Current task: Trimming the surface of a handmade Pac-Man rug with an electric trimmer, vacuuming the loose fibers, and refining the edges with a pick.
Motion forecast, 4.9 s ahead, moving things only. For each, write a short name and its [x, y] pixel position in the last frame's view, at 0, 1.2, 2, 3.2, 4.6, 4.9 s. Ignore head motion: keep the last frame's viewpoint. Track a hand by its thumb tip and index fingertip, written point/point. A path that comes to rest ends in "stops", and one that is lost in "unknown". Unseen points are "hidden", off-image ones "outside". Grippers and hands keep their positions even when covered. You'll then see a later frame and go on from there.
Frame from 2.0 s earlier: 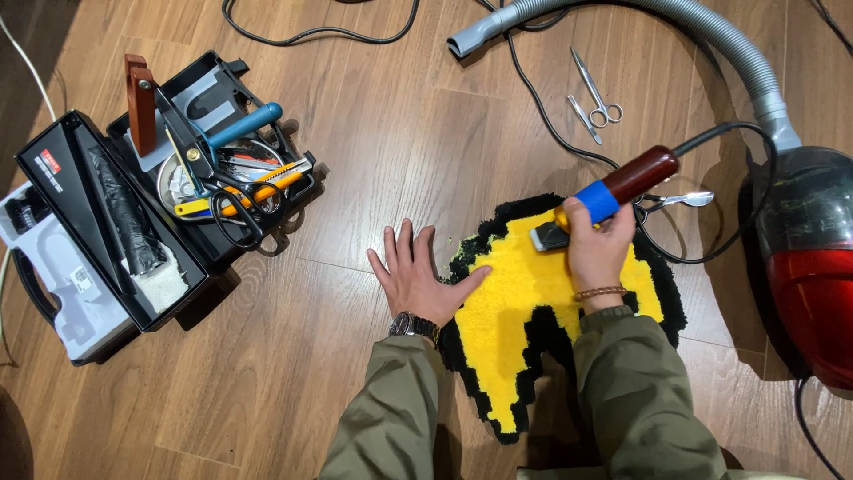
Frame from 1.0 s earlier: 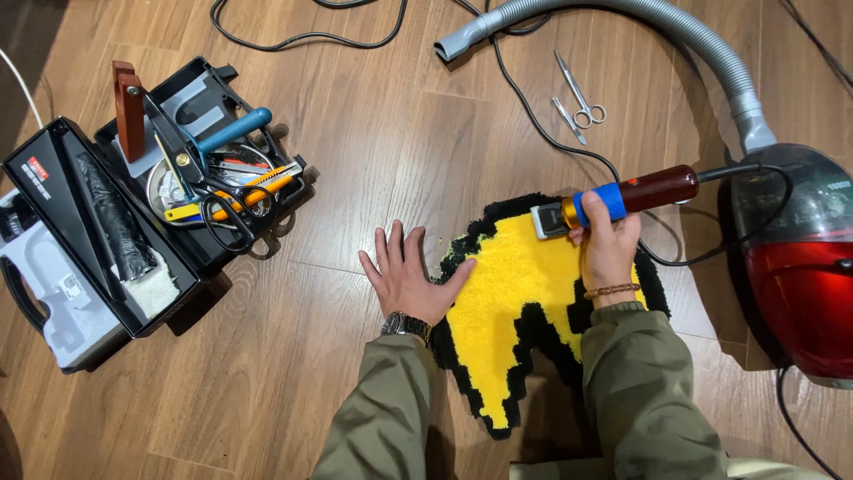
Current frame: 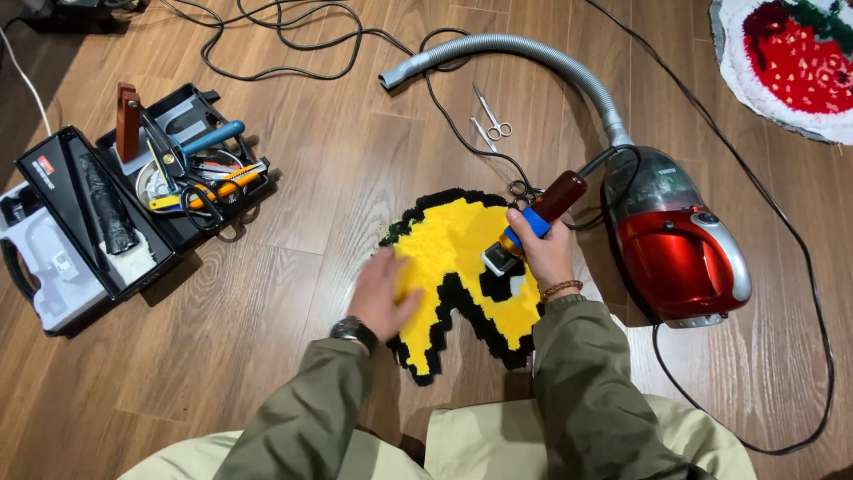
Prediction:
red and blue electric trimmer: [536, 220] [509, 238] [485, 264] stops
red handheld vacuum with gray hose: [668, 227] [668, 227] [652, 233] [705, 241] [568, 215] [563, 216]
left hand: [420, 293]/[407, 258] [403, 284]/[382, 258] [350, 265]/[342, 281] [273, 219]/[266, 230] [379, 212]/[359, 186] [409, 221]/[393, 205]
right hand: [511, 209]/[525, 214] [495, 216]/[505, 235] [679, 223]/[712, 232] [787, 239]/[790, 206] [598, 199]/[596, 191] [598, 200]/[596, 194]

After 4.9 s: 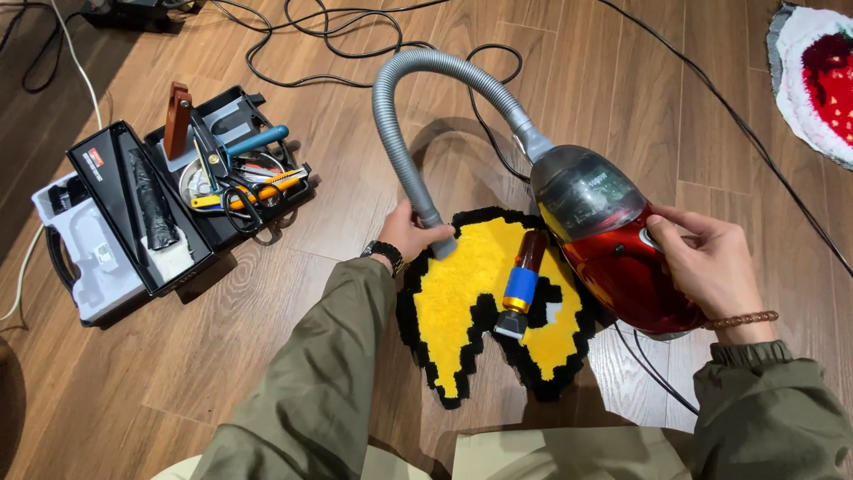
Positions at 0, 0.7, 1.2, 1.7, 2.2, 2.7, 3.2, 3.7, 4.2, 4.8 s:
red handheld vacuum with gray hose: [609, 236] [608, 237] [603, 239] [602, 240] [604, 239] [608, 237] [627, 242] [669, 248] [678, 252] [678, 257]
left hand: [447, 232]/[431, 215] [460, 212]/[437, 203] [435, 231]/[413, 222] [433, 254]/[415, 236] [432, 238]/[420, 227] [450, 244]/[440, 231] [444, 210]/[432, 187] [438, 190]/[430, 168] [487, 269]/[484, 251] [500, 324]/[506, 296]
right hand: [658, 223]/[653, 216] [656, 222]/[653, 215] [650, 226]/[649, 217] [650, 228]/[648, 220] [650, 226]/[647, 221] [652, 226]/[649, 219] [676, 229]/[672, 225] [713, 231]/[714, 234] [733, 233]/[726, 242] [729, 240]/[727, 240]

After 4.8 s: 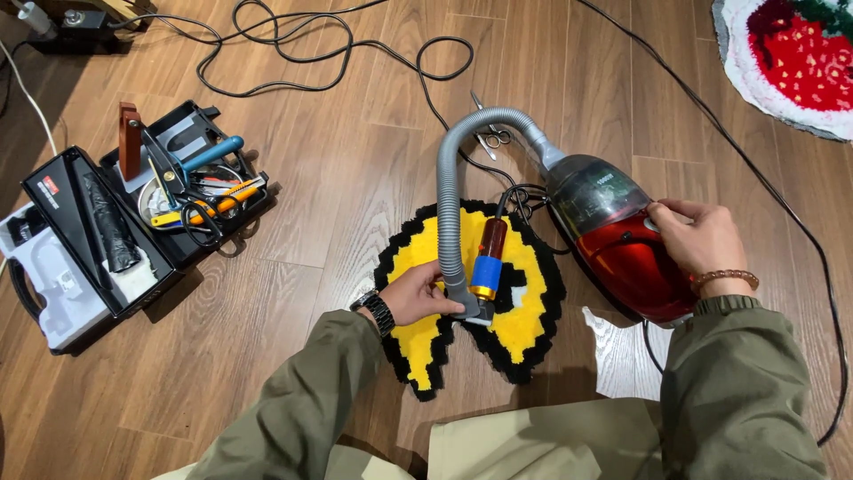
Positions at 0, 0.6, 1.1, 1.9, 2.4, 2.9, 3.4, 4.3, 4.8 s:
red and blue electric trimmer: [488, 269] [488, 269] [488, 269] [343, 200] [298, 243] stops
yellow Pac-Man rug: [467, 283] [467, 283] [467, 283] [467, 283] [467, 283] [461, 282] [441, 277] stops
red handheld vacuum with gray hose: [614, 231] [613, 227] [661, 224] [664, 226] [665, 226] [663, 225] [662, 226] stops
left hand: [457, 312]/[462, 283] [487, 307]/[492, 271] [426, 224]/[407, 209] [354, 206]/[336, 198] [306, 256]/[289, 240] [410, 254]/[387, 221] [378, 257]/[368, 259] [401, 312]/[374, 257] [379, 277]/[372, 244]
right hand: [660, 210]/[662, 210] [656, 202]/[650, 206] [698, 205]/[718, 215] [691, 211]/[718, 212] [691, 212]/[718, 217] [683, 209]/[713, 213] [684, 207]/[714, 212] [610, 202]/[629, 182] [554, 210]/[553, 191]

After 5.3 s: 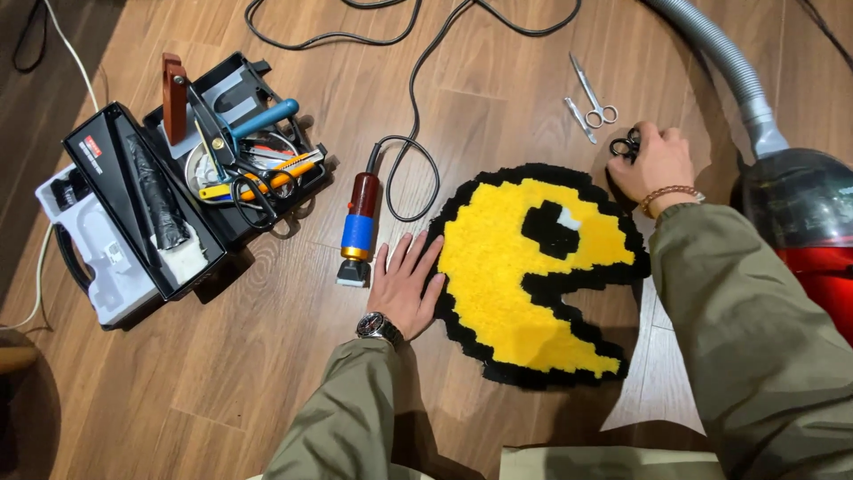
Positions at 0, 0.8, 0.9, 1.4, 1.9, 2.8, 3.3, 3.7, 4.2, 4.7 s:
black-handled duckbill scissors: [637, 145] [473, 169] [441, 179] [359, 169] [222, 172] [189, 185] [207, 185] [202, 185] [258, 282] [269, 298]
small silver scissors: [592, 95] [592, 95] [592, 95] [571, 84] [587, 102] [582, 144] [431, 199] [359, 313] [308, 335] [300, 338]
slim metal pick: [580, 120] [580, 120] [580, 120] [580, 120] [580, 130] hidden hidden hidden [318, 337] [448, 265]
left hand: [442, 276]/[441, 237] [458, 260]/[438, 228] [455, 226]/[440, 206] [380, 190]/[379, 179] [255, 193]/[248, 193] [256, 186]/[255, 182] [228, 207]/[216, 205] [217, 199]/[203, 196] [268, 297]/[262, 294] [293, 296]/[277, 286]
right hand: [617, 161]/[639, 131] [481, 161]/[482, 162] [452, 176]/[447, 176] [566, 123]/[570, 103] [591, 146]/[602, 144] [582, 171]/[607, 173] [438, 215]/[448, 221] [368, 318]/[378, 327] [320, 341]/[332, 336] [459, 264]/[467, 251]

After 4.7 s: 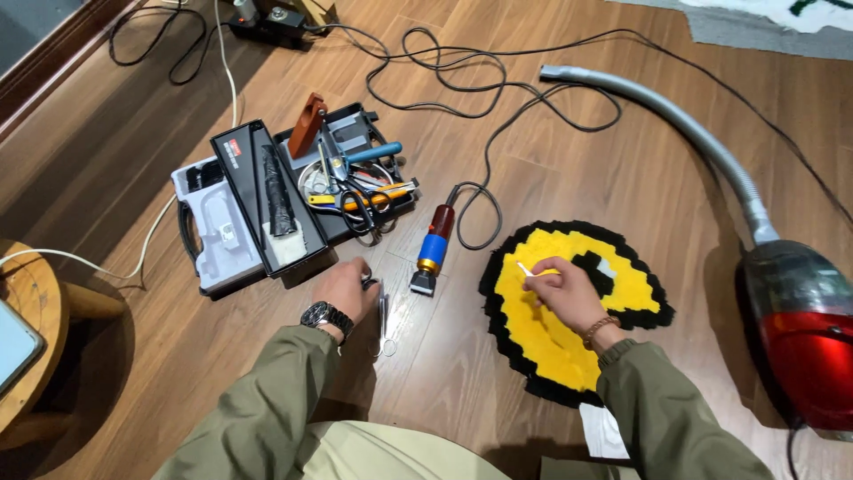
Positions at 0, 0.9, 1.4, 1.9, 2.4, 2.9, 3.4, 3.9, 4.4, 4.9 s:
black-handled duckbill scissors: [364, 283] [347, 290] stops
slim metal pick: [529, 273] [575, 287] [557, 270] [568, 263] [570, 261] [571, 260] [570, 261] [533, 276] stops
left hand: [375, 288]/[362, 278] [523, 316]/[510, 282] [532, 328]/[521, 292] [540, 299]/[517, 258] [536, 288]/[500, 251] [555, 304]/[533, 267] [537, 298]/[513, 255] [518, 285]/[494, 261] stops
right hand: [527, 281]/[533, 273] [561, 284]/[560, 282] [552, 270]/[546, 267] [561, 260]/[557, 262] [564, 258]/[560, 261] [567, 257]/[562, 259] [564, 257]/[559, 260] [528, 280]/[524, 273] stops

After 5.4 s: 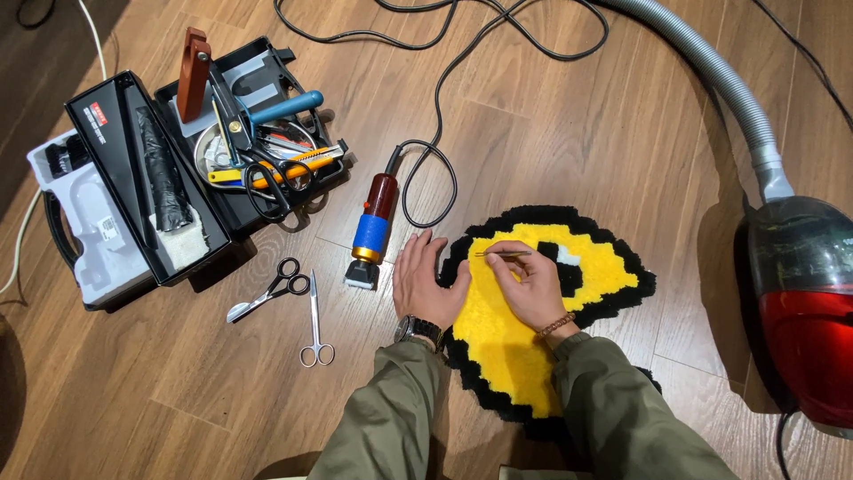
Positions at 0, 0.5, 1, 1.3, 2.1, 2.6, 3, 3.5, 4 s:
slim metal pick: [505, 253] [491, 264] [492, 260] [494, 255] [496, 256] [520, 241] [491, 260] [498, 256] [520, 240]
right hand: [493, 258]/[487, 251] [483, 271]/[477, 263] [485, 267]/[478, 260] [486, 262]/[479, 256] [485, 262]/[481, 254] [503, 244]/[499, 238] [481, 264]/[476, 259] [486, 261]/[483, 254] [504, 245]/[501, 237]

